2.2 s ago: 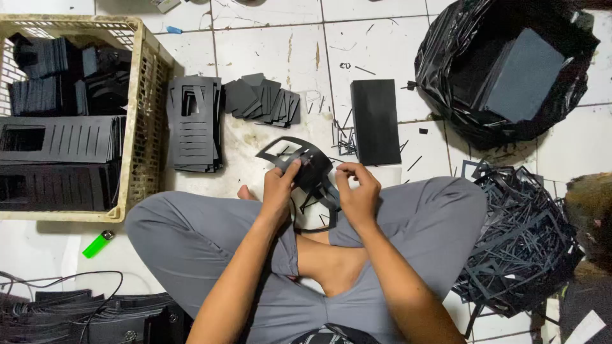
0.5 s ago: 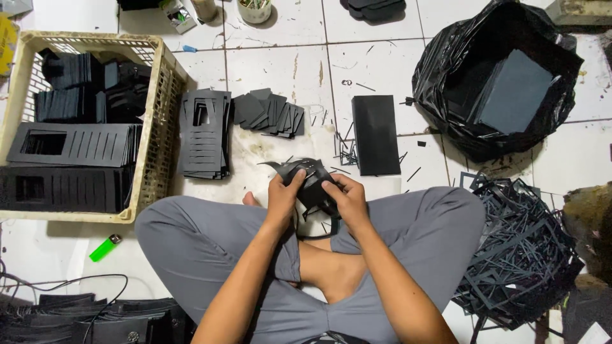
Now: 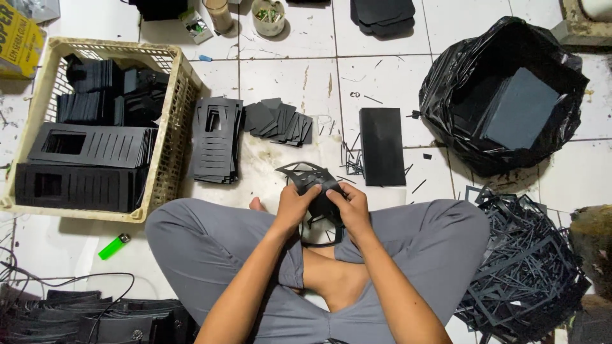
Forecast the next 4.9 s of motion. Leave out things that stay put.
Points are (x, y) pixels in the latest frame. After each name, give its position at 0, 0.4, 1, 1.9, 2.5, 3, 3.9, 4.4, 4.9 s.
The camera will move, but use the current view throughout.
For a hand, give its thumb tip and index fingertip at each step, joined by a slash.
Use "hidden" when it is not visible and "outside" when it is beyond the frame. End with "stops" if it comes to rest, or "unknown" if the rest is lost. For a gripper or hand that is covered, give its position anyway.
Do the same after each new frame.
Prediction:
left hand: (320, 184)/(319, 188) (320, 190)/(319, 194) (324, 193)/(319, 193) (323, 180)/(322, 183) (324, 181)/(320, 182) (322, 180)/(320, 180) (304, 172)/(314, 185) stops
right hand: (327, 192)/(327, 193) (327, 194)/(327, 195) (333, 192)/(330, 190) (329, 193)/(328, 191) (331, 188)/(329, 186) (333, 190)/(328, 188) (323, 187)/(322, 178) (329, 185)/(328, 184) (334, 182)/(331, 182)

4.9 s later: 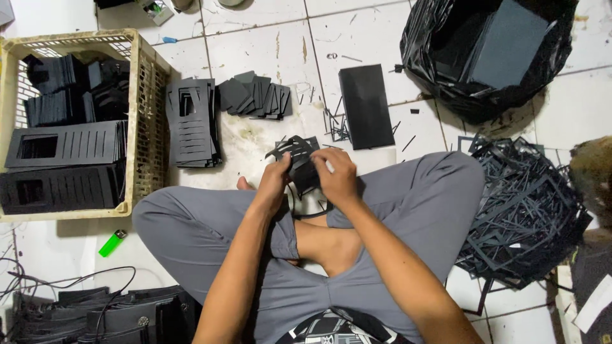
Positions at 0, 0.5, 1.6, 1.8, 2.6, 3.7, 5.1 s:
left hand: (287, 152)/(297, 165) (295, 139)/(297, 159) (295, 148)/(300, 160) (298, 151)/(303, 164) (305, 163)/(309, 174) (292, 155)/(297, 162) (298, 152)/(303, 161)
right hand: (314, 156)/(311, 157) (318, 147)/(316, 139) (309, 147)/(309, 149) (312, 153)/(312, 153) (319, 154)/(317, 158) (319, 166)/(317, 164) (311, 156)/(307, 154)

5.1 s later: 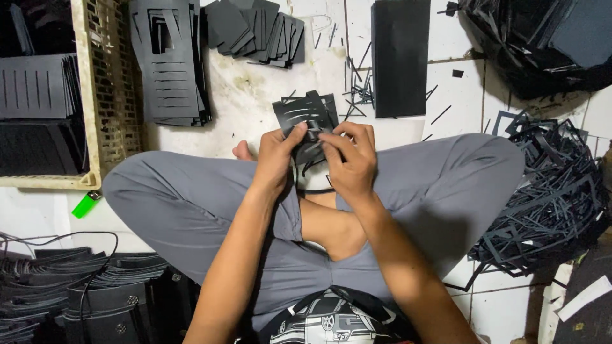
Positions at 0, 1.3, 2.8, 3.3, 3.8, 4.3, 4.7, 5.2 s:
black slotted wallet panel: (306, 122) (296, 120) (162, 65) (170, 74) stops
black die-cut sheets with window: (401, 57) (401, 57) (401, 57) (401, 57) (401, 57) (412, 66) (411, 63) (398, 67)
black border offcut: (316, 170) (316, 170) (313, 152) (304, 146) (290, 135) stops
left hand: (304, 124)/(308, 136) (306, 130)/(303, 131) (194, 112)/(180, 96) (292, 147)/(286, 124) (356, 134)/(360, 111) (387, 141)/(391, 116) (385, 136)/(389, 114) (382, 136)/(385, 110)
right hand: (322, 138)/(318, 135) (314, 145)/(312, 140) (336, 144)/(347, 131) (342, 138)/(344, 117) (432, 104)/(432, 88) (449, 99)/(441, 88) (447, 88)/(445, 83) (419, 88)/(420, 85)

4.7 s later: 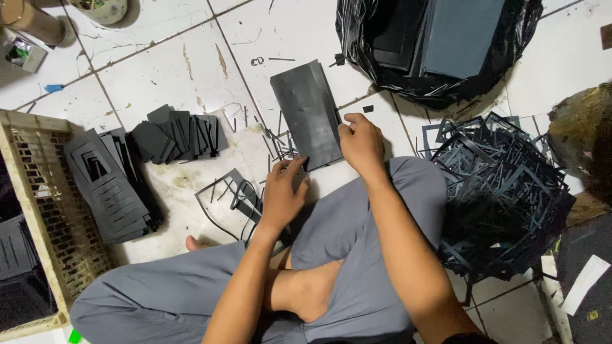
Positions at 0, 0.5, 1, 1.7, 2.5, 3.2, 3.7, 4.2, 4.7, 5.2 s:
black die-cut sheets with window: (307, 116) (306, 116) (300, 128) (265, 190) (263, 194) (265, 192) (274, 188) (285, 171) (269, 192) (257, 194)
small black square cutout: hidden hidden hidden hidden (234, 192) (233, 213) (213, 224) (134, 149) (118, 155) (118, 155)
left hand: (306, 183)/(304, 162) (306, 183)/(302, 159) (276, 171)/(273, 157) (240, 189)/(239, 175) (231, 185)/(234, 172) (250, 197)/(239, 187) (220, 202)/(218, 200) (152, 157)/(129, 153) (226, 181)/(252, 173) (234, 183)/(242, 181)
right hand: (343, 128)/(345, 121) (328, 130)/(333, 124) (316, 143)/(315, 128) (267, 195)/(263, 179) (261, 187)/(259, 183) (272, 179)/(278, 181) (276, 171)/(272, 170) (296, 155)/(290, 152) (273, 173)/(269, 164) (272, 170)/(272, 166)

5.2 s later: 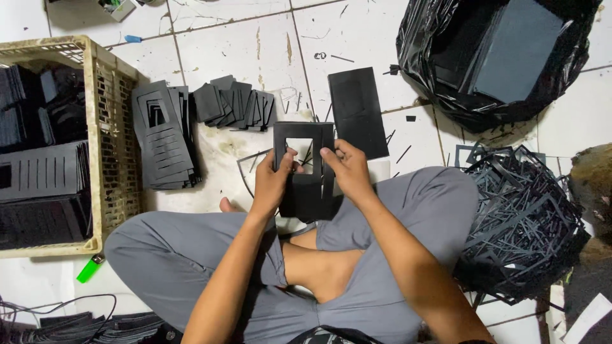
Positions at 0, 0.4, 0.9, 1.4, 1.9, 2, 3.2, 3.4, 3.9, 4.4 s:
black die-cut sheets with window: (303, 173) (300, 186) (298, 188) (312, 186) (308, 189) (307, 185) (303, 185) (303, 195) (324, 179) (316, 174)
black border offcut: hidden (334, 196) (323, 194) (338, 193) (334, 198) (332, 191) (296, 151) (285, 153) stops
left hand: (292, 154)/(297, 155) (290, 161)/(291, 171) (292, 163)/(289, 170) (306, 164)/(304, 172) (306, 163)/(305, 175) (302, 158)/(302, 170) (278, 153)/(286, 157) (250, 142)/(262, 149) (259, 147)/(246, 134) (312, 179)/(307, 187)
right hand: (324, 152)/(324, 149) (336, 149)/(329, 146) (325, 155)/(316, 149) (346, 136)/(339, 143) (345, 136)/(351, 127) (352, 138)/(341, 143) (302, 171)/(308, 189) (295, 189)/(306, 206) (339, 154)/(336, 169) (341, 141)/(327, 140)

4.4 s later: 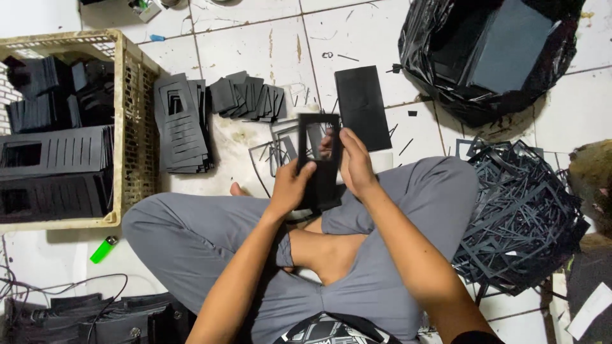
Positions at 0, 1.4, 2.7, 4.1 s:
black die-cut sheets with window: (318, 162) (231, 141) (301, 158) (363, 114)
black border offcut: (287, 153) (308, 168) stops
left hand: (314, 167)/(310, 176) (210, 127)/(212, 125) (294, 152)/(283, 132) (303, 150)/(310, 141)
right hand: (342, 130)/(329, 131) (315, 165)/(324, 147) (321, 156)/(321, 141) (370, 124)/(382, 113)

